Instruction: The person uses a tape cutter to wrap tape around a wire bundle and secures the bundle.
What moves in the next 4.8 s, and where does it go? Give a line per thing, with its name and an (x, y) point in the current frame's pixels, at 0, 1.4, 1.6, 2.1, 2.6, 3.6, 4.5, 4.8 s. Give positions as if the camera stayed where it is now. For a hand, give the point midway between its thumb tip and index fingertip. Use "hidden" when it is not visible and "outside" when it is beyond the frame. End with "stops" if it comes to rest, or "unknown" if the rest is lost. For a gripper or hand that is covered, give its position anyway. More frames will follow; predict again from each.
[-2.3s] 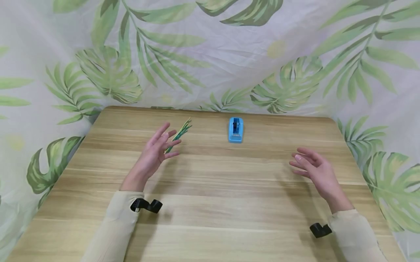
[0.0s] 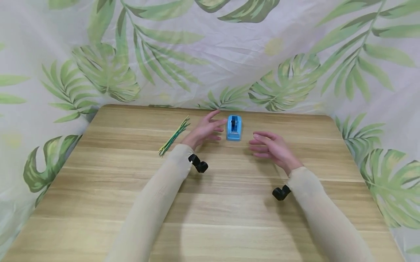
left hand: (216, 115) (223, 119) stops
right hand: (246, 135) (228, 131) stops

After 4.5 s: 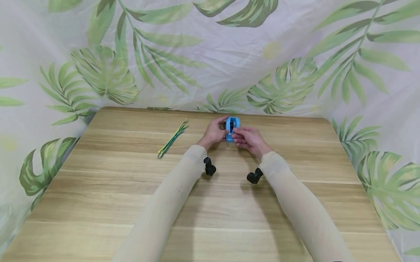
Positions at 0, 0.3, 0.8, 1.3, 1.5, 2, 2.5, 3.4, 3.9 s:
right hand: (225, 130) (226, 131) (225, 133) (225, 134) (225, 134) (226, 135) (226, 136) stops

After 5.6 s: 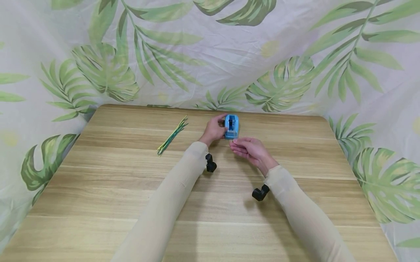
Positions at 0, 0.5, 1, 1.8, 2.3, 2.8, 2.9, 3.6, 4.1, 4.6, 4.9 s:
right hand: (226, 140) (226, 142) (225, 143) (225, 144) (225, 146) (225, 147) (225, 148) (225, 150) (225, 151) stops

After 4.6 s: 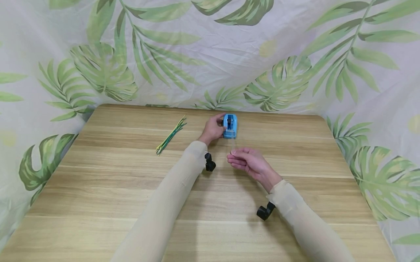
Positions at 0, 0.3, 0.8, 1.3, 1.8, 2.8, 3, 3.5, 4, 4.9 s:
left hand: (218, 121) (218, 120) (218, 121) (218, 121) (218, 120) (218, 121) (216, 121) (205, 119) (185, 115) (158, 127)
right hand: (223, 153) (223, 154) (223, 155) (223, 156) (223, 157) (222, 160) stops

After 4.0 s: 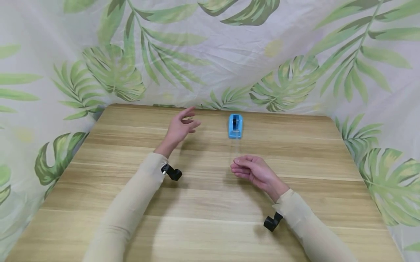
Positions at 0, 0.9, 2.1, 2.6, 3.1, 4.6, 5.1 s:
left hand: (191, 115) (164, 127) (167, 138) stops

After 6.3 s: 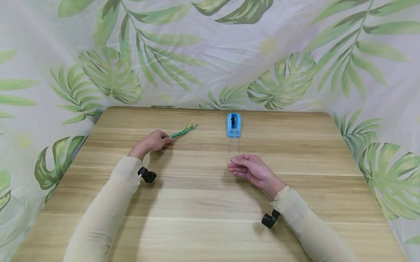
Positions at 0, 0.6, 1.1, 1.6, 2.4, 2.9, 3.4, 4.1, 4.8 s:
green and yellow wire bundle: (175, 135) (175, 136) (176, 137) (179, 138) (190, 141) (197, 146) (209, 150) (227, 153) (237, 155)
left hand: (165, 142) (163, 139) (164, 140) (165, 140) (176, 144) (181, 149) (191, 153) (210, 154) (220, 156)

